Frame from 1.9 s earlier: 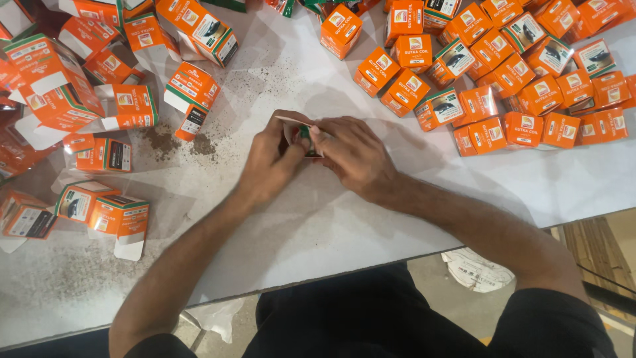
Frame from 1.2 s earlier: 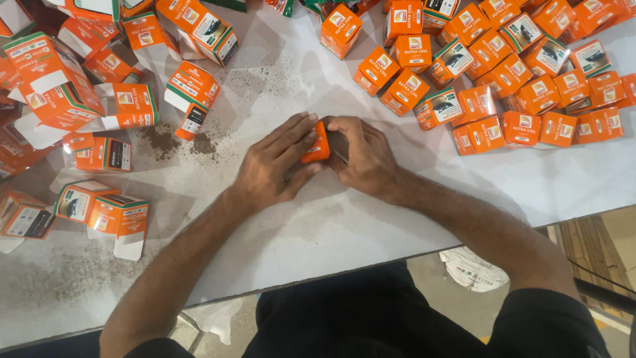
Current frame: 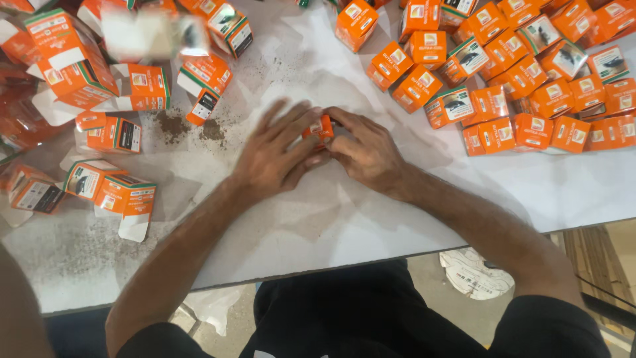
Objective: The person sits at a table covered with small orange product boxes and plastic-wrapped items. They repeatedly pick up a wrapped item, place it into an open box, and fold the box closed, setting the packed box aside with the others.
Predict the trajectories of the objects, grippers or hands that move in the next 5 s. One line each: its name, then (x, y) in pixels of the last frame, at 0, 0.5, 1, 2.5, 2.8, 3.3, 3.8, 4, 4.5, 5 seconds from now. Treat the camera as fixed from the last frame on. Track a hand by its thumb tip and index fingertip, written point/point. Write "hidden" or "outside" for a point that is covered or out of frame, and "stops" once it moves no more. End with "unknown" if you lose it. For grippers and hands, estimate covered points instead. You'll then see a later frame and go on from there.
small orange product box: (319, 129) (396, 16) stops
small orange product box: (205, 76) (294, 95) (331, 120) (318, 134) (326, 130) (319, 130) (320, 131) (324, 131) (330, 134) (354, 55)
orange-green plastic-wrapped item: hidden hidden hidden (305, 156) (327, 142) (319, 133) hidden hidden hidden hidden
left hand: (314, 151)/(308, 127) (284, 119)/(271, 89) unknown
right hand: (329, 153)/(332, 143) (321, 136)/(309, 108) (327, 146)/(334, 100) (326, 157)/(318, 125) (329, 155)/(339, 118) (326, 159)/(342, 119) (328, 155)/(325, 127) (330, 155)/(337, 138) (329, 154)/(344, 126) (405, 164)/(446, 117)

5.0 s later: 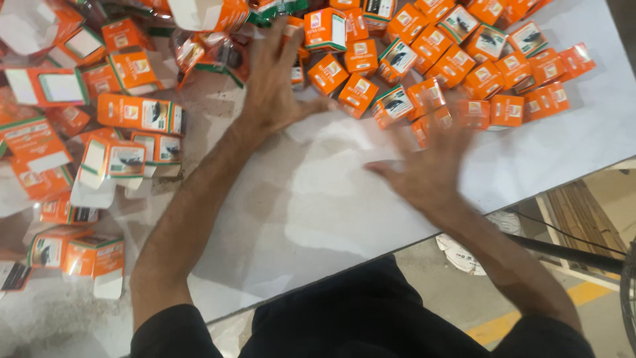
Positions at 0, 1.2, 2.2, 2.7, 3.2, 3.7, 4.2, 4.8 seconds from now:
small orange product box: (294, 74) (373, 85) stops
small orange product box: hidden (332, 136) (291, 156) (288, 150) (287, 155) (293, 151) (340, 81) (354, 33)
small orange product box: (141, 114) (141, 114) (141, 114) (141, 114) (141, 114) (141, 114) (117, 119) (309, 121)
orange-green plastic-wrapped item: (223, 57) (223, 57) (294, 157) (291, 151) hidden hidden hidden hidden
orange-green plastic-wrapped item: hidden (193, 52) (193, 52) (193, 52) (193, 52) (193, 52) (193, 52) (213, 84)
left hand: (333, 108)/(299, 28) (285, 118)/(299, 97) (291, 171)/(290, 151) (282, 149)/(283, 137) (285, 151)/(288, 145) (294, 169)/(290, 156) (188, 144)/(180, 102) (249, 72)/(236, 34)
right hand: (367, 166)/(391, 116) (326, 144)/(329, 98) (300, 179)/(293, 139) (300, 174)/(298, 136) (301, 172)/(294, 151) (306, 168)/(314, 138) (324, 122)/(330, 84) (303, 148)/(313, 96)

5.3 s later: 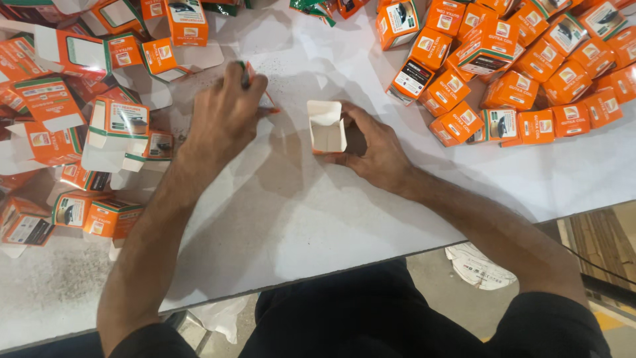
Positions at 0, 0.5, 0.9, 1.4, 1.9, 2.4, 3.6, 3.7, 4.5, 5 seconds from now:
small orange product box: (327, 131) (320, 134) (323, 141) (313, 139) (316, 141) (324, 143) (385, 52) stops
small orange product box: (188, 22) (188, 22) (188, 22) (188, 22) (188, 22) (188, 22) (331, 120) (325, 127) (319, 141) (315, 135)
orange-green plastic-wrapped item: (256, 89) (320, 149) (328, 144) (311, 141) hidden hidden hidden hidden hidden hidden
orange-green plastic-wrapped item: hidden hidden hidden hidden hidden hidden hidden (289, 15) (319, 145) (317, 137)
left hand: (265, 112)/(260, 83) (321, 161)/(321, 137) (323, 140)/(318, 137) (313, 137)/(314, 127) (314, 141)/(311, 131) (325, 168)/(318, 155) unknown
right hand: (331, 161)/(335, 111) (333, 165)/(334, 125) (327, 166)/(328, 122) (325, 165)/(322, 132) (328, 163)/(327, 144) (331, 163)/(340, 131) (328, 150)/(345, 93) (330, 153)/(339, 100) (325, 167)/(323, 124) (323, 163)/(327, 118)

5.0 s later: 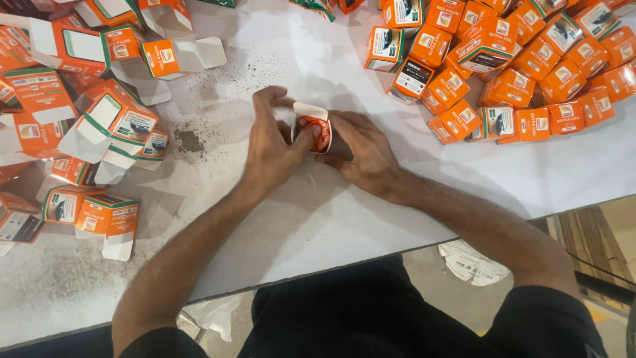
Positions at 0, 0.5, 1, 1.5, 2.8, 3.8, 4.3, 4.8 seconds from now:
small orange product box: (312, 131) (312, 132) (321, 142) (320, 139) (386, 77) stops
small orange product box: (162, 58) (162, 58) (162, 58) (162, 58) (323, 128) (320, 136) (320, 140) (315, 133)
orange-green plastic-wrapped item: hidden hidden hidden hidden hidden (266, 124) (313, 140) (314, 136)
left hand: (312, 129)/(291, 106) (292, 133)/(307, 128) (319, 167)/(320, 137) (313, 160)/(310, 149) unknown
right hand: (320, 159)/(325, 114) (320, 159)/(316, 132) (328, 158)/(336, 136) (324, 158)/(339, 131) (313, 155)/(329, 110) (320, 170)/(330, 129) (318, 167)/(323, 128) (319, 162)/(331, 118)

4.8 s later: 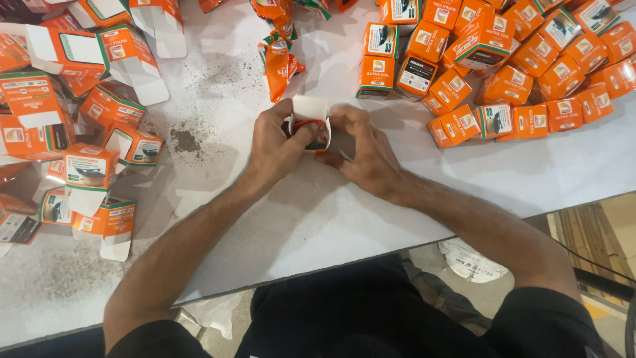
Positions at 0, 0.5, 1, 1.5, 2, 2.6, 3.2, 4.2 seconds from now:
small orange product box: (311, 131) (308, 134) (315, 134) (308, 139) (365, 62) stops
small orange product box: (156, 10) (156, 10) (156, 10) (156, 10) (246, 75) (322, 130) (320, 134) (309, 127)
orange-green plastic-wrapped item: (279, 66) (279, 66) (279, 66) (279, 66) (279, 66) (278, 49) (291, 147) (308, 133)
left hand: (312, 127)/(313, 115) (299, 129)/(304, 125) (311, 156)/(310, 136) (300, 160)/(301, 136) unknown
right hand: (317, 160)/(328, 116) (323, 155)/(315, 120) (324, 157)/(334, 128) (309, 154)/(313, 110) (334, 107)/(351, 58) (323, 152)/(325, 113) (316, 162)/(318, 124) (313, 158)/(323, 123)

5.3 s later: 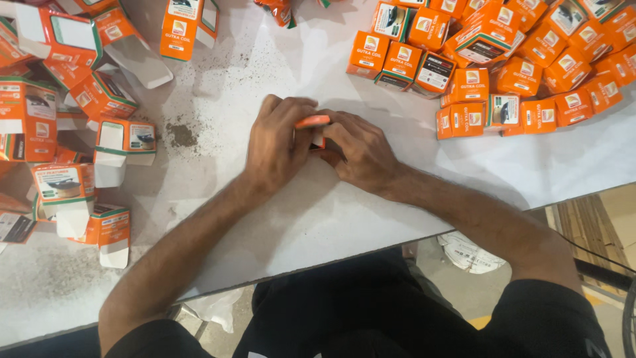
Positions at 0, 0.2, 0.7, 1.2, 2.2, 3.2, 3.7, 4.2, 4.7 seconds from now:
small orange product box: (184, 26) (184, 26) (184, 26) (250, 57) (320, 128) (302, 120) (312, 124) (314, 128) (316, 127)
orange-green plastic-wrapped item: (275, 10) (275, 10) (275, 10) (275, 10) (307, 125) (300, 122) hidden hidden hidden
left hand: (306, 126)/(311, 112) (309, 152)/(312, 128) (311, 167)/(306, 144) (257, 53)/(243, 28) (308, 154)/(309, 142) (296, 127)/(302, 108) (303, 131)/(307, 110) (311, 145)/(310, 132) (309, 146)/(312, 134)
right hand: (316, 153)/(321, 135) (320, 152)/(335, 124) (317, 153)/(323, 115) (325, 120)/(342, 78) (315, 154)/(320, 111) (318, 142)/(309, 111) (318, 141)/(323, 120) (324, 144)/(327, 112) (317, 145)/(321, 99)

